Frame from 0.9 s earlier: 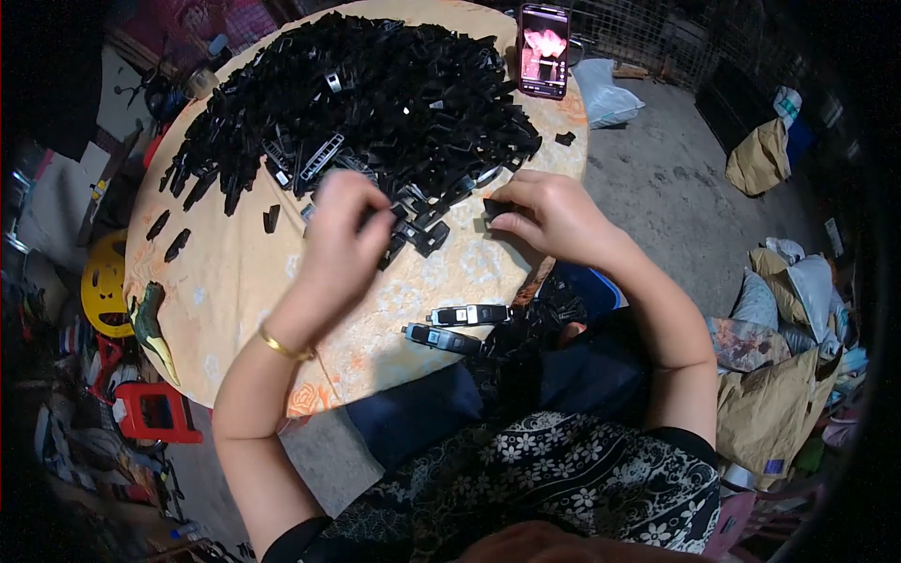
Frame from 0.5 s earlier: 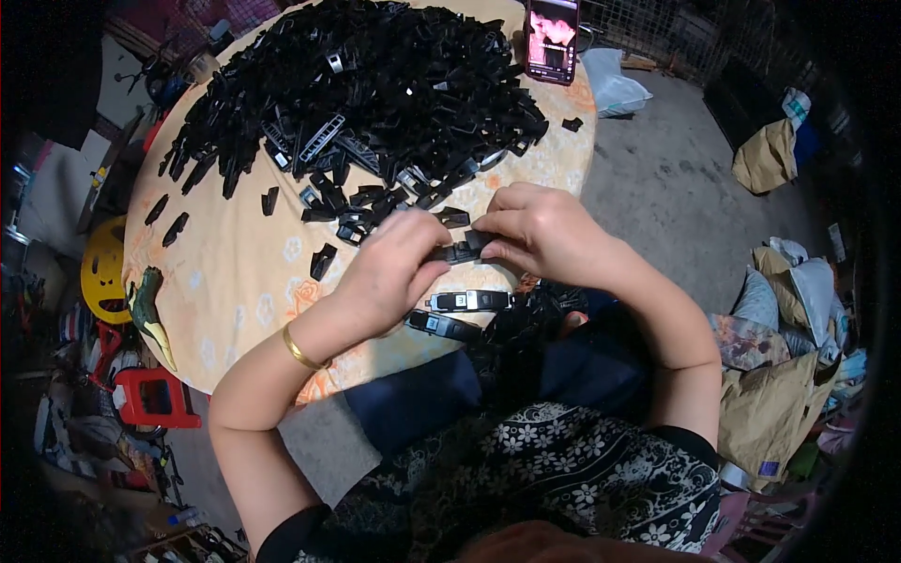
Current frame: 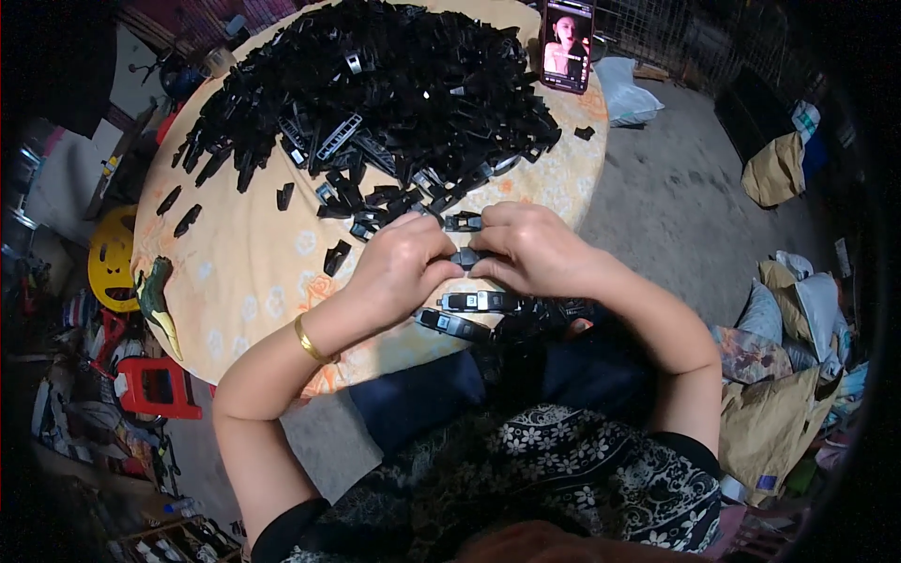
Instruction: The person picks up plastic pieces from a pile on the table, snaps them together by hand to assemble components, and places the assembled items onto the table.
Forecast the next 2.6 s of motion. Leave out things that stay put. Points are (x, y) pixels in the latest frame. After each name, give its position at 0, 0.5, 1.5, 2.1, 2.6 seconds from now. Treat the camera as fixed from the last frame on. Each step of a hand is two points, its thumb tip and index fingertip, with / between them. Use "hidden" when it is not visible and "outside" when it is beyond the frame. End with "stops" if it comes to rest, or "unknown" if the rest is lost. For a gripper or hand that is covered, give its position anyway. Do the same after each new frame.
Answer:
long black plastic buckle piece: (462, 259) (463, 280) (475, 305) hidden hidden
small black plastic cap: (476, 258) (491, 288) hidden hidden hidden
long black plastic buckle piece: hidden (363, 162) (440, 260) (459, 254) (463, 292)
small black plastic cap: hidden (461, 218) (491, 292) (487, 251) (495, 287)
left hand: (455, 271)/(443, 259) (366, 172)/(367, 149) (434, 247)/(445, 222) (448, 267)/(442, 250) (394, 205)/(387, 192)
right hand: (482, 276)/(483, 251) (467, 229)/(460, 211) (505, 305)/(496, 282) (503, 266)/(496, 240) (464, 266)/(455, 235)

